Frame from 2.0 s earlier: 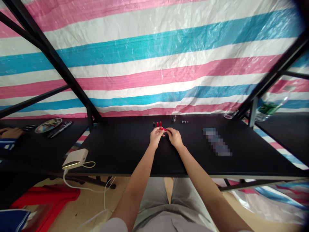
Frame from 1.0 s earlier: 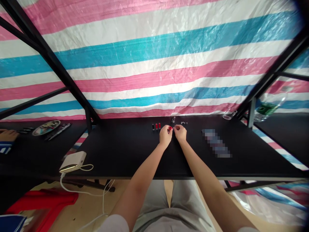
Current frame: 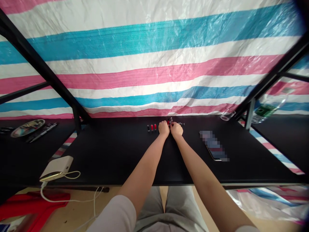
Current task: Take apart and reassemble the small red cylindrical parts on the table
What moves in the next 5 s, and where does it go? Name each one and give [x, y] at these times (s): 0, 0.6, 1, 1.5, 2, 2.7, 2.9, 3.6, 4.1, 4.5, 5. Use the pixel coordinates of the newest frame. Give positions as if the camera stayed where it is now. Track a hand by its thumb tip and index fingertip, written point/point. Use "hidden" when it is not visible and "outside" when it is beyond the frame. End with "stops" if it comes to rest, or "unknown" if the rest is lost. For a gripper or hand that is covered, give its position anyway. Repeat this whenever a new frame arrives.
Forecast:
red cylindrical cap: [155, 126] [155, 126] [155, 126] [158, 131] [161, 136] [157, 136] [157, 137] [158, 136] [155, 136] [162, 139] [167, 127]
gray cylindrical insert: [155, 130] hidden hidden hidden hidden [161, 137] [161, 138] [161, 138] [166, 134] [174, 133] [172, 127]
left hand: [168, 125]/[167, 125] [162, 137]/[160, 126] [158, 140]/[157, 126] [157, 132]/[155, 121] [159, 134]/[162, 134] [155, 136]/[157, 134] [155, 135]/[157, 134] [157, 138]/[158, 137] [157, 137]/[156, 137] [164, 140]/[164, 140] [169, 128]/[169, 129]
right hand: [171, 125]/[171, 125] [171, 130]/[171, 131] [170, 132]/[170, 134] [168, 132]/[169, 134] [167, 134]/[166, 135] [163, 138]/[161, 136] [162, 139]/[160, 138] [162, 140]/[160, 138] [169, 136]/[169, 135] [173, 133]/[174, 132] [172, 129]/[172, 129]

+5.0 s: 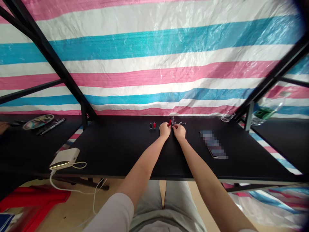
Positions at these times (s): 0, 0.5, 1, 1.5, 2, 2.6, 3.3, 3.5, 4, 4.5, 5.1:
red cylindrical cap: [154, 125] [154, 125] [156, 128] [158, 131] [161, 135] [160, 133] [168, 128] [169, 126] [170, 124] [171, 125] [171, 127]
black cylindrical cap: [151, 125] [151, 125] [151, 125] [151, 125] [151, 125] [151, 125] [151, 125] [151, 125] [151, 125] [151, 125] [156, 130]
gray cylindrical insert: [154, 128] [154, 128] hidden hidden hidden [164, 135] [174, 128] stops
left hand: [170, 126]/[170, 126] [170, 125]/[170, 125] [160, 128]/[155, 118] [156, 127]/[158, 126] [159, 134]/[161, 133] [159, 132]/[159, 132] [168, 129]/[168, 129] [170, 128]/[170, 128] [172, 129]/[171, 127] [172, 129]/[169, 127] [152, 129]/[154, 127]
right hand: [173, 127]/[173, 127] [173, 126]/[173, 125] [172, 129]/[172, 131] [169, 131]/[169, 132] [164, 135]/[164, 135] [164, 135]/[164, 135] [174, 129]/[175, 130] [174, 129]/[174, 129] [175, 128]/[174, 128] [174, 128]/[175, 128] [170, 132]/[171, 131]

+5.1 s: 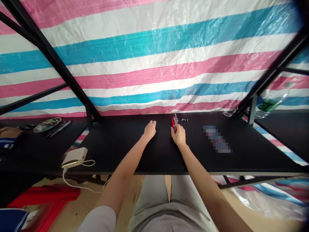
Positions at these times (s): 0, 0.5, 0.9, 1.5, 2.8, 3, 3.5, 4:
black cylindrical cap: [159, 127] [164, 132] [163, 132] [160, 129] [169, 128] [170, 128] [171, 126] [172, 126]
gray cylindrical insert: [159, 128] [163, 130] [167, 131] [167, 130] [177, 127] [177, 128] stops
left hand: [155, 126]/[157, 124] [164, 130]/[165, 129] [162, 129]/[163, 129] [163, 130]/[161, 130] [174, 131]/[174, 125] [171, 130]/[172, 128] [172, 128]/[173, 126] [171, 128]/[173, 125]
right hand: [173, 128]/[174, 127] [168, 131]/[167, 132] [168, 131]/[166, 130] [171, 131]/[170, 130] [178, 129]/[178, 129] [178, 129]/[178, 129] stops

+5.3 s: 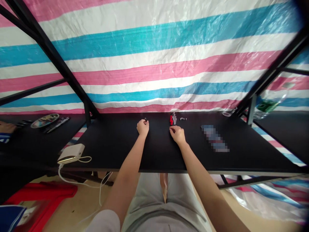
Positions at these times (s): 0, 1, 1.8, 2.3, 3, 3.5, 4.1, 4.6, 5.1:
red cylindrical cap: [171, 122] [171, 122] [170, 122] [161, 125] [159, 123] [158, 123] [163, 125] [164, 127] [167, 125]
gray cylindrical insert: [175, 122] [175, 122] [175, 122] [175, 122] [164, 125] [164, 124] [166, 127] hidden hidden
left hand: [148, 122]/[147, 122] [151, 123]/[146, 117] [169, 124]/[171, 123] [160, 127]/[159, 126] [157, 126]/[156, 124] [156, 126]/[156, 124] [162, 128]/[160, 122] [162, 129]/[163, 124] [155, 127]/[157, 126]

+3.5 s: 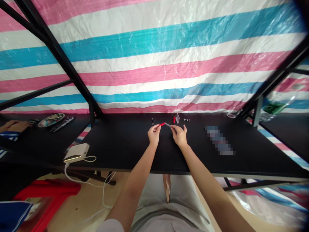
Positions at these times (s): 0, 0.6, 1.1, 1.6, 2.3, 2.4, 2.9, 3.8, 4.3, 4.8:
red cylindrical cap: [162, 124] [167, 126] [168, 128] [171, 126] [161, 123] [159, 122] [156, 121] stops
gray cylindrical insert: [168, 125] [170, 128] hidden hidden hidden hidden hidden [156, 123] stops
left hand: [160, 127]/[160, 125] [166, 129]/[164, 123] [166, 129]/[167, 125] [159, 128]/[161, 127] [152, 128]/[154, 126] [151, 128]/[153, 126] [151, 128]/[152, 126] [153, 128]/[155, 126] [173, 128]/[175, 118] [172, 122]/[173, 122]
right hand: [173, 129]/[170, 127] [172, 129]/[170, 127] [170, 130]/[168, 128] [172, 129]/[171, 128] [161, 125]/[161, 125] [159, 125]/[159, 125] [156, 124]/[156, 124] [167, 128]/[166, 123] [179, 127]/[178, 123] [175, 127]/[176, 123]

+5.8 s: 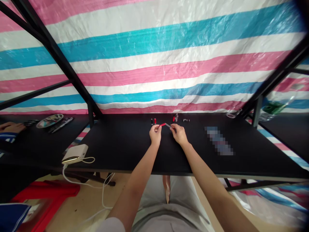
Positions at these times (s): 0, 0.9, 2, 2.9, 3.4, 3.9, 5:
red cylindrical cap: [174, 119] [174, 119] [174, 119] [174, 119] [172, 120] [166, 128] [161, 124]
gray cylindrical insert: [177, 119] [177, 119] [177, 119] [177, 119] [177, 119] [177, 119] [167, 124]
gray cylindrical insert: [168, 126] [171, 130] hidden [159, 123] [159, 123] [159, 123] hidden
left hand: [161, 126]/[160, 126] [165, 128]/[166, 125] [154, 127]/[154, 125] [173, 127]/[174, 118] [172, 121]/[173, 121] [165, 128]/[164, 128] [161, 127]/[160, 126]
right hand: [172, 128]/[171, 126] [170, 130]/[169, 129] [158, 124]/[159, 124] [182, 123]/[181, 122] [180, 124]/[178, 123] [173, 126]/[174, 122] [170, 126]/[169, 123]

